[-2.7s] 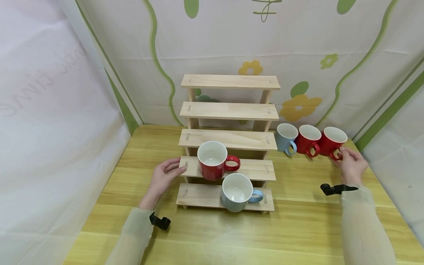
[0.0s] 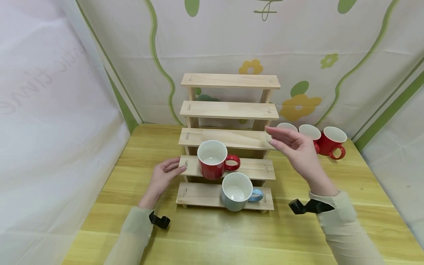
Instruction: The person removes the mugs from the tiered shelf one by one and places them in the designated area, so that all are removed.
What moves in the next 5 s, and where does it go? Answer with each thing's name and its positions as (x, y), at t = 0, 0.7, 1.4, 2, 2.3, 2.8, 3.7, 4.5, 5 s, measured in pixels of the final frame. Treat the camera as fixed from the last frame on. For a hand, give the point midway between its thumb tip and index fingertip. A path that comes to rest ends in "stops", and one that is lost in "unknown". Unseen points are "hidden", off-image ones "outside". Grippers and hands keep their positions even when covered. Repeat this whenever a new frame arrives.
red mug with white interior: (213, 160) (213, 160) (213, 160) (213, 159) (213, 160) (213, 159) (215, 157) (243, 143) (268, 135)
right hand: (271, 136) (244, 153) (232, 159) (230, 160) (230, 160) (231, 161) (234, 158) (267, 148) (294, 142)

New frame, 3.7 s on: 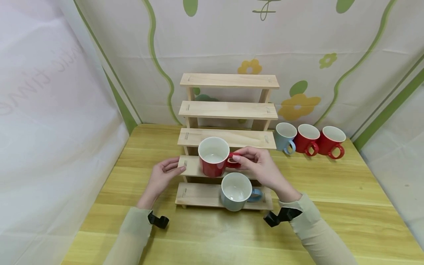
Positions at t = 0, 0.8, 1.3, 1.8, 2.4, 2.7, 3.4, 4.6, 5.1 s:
red mug with white interior: (215, 157) (242, 143) (267, 135) (295, 130) (319, 129) (317, 131) (300, 145) (288, 158) (288, 159)
right hand: (234, 158) (266, 148) (293, 142) (323, 140) (348, 139) (344, 141) (320, 153) (303, 165) (302, 167)

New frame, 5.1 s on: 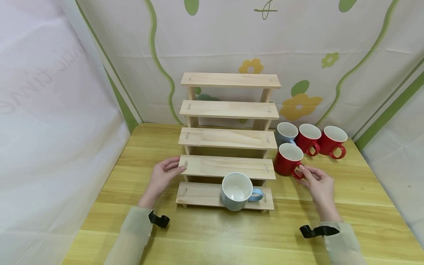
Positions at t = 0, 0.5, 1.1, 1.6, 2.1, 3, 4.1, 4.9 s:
right hand: (303, 167) (302, 171) (314, 163) (325, 150) (309, 152) (274, 171) (256, 192) (254, 194)

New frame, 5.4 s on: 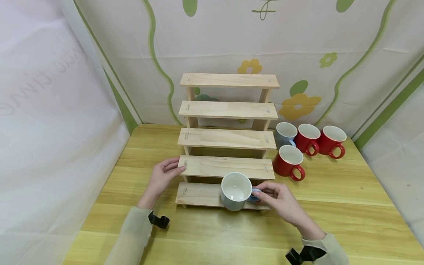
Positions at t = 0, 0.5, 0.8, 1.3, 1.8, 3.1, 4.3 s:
light blue mug: (236, 191) (236, 192) (236, 191) (236, 191) (238, 190) (275, 168) (326, 153)
right hand: (255, 195) (255, 195) (255, 195) (255, 195) (258, 194) (300, 176) (350, 165)

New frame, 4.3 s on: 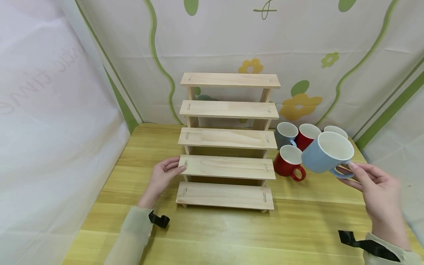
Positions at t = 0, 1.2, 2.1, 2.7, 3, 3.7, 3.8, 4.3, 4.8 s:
light blue mug: (327, 153) (333, 161) (324, 168) (322, 166) stops
right hand: (351, 166) (352, 174) (339, 179) (337, 177) (336, 176) (334, 175) (335, 176) (335, 177) (340, 173)

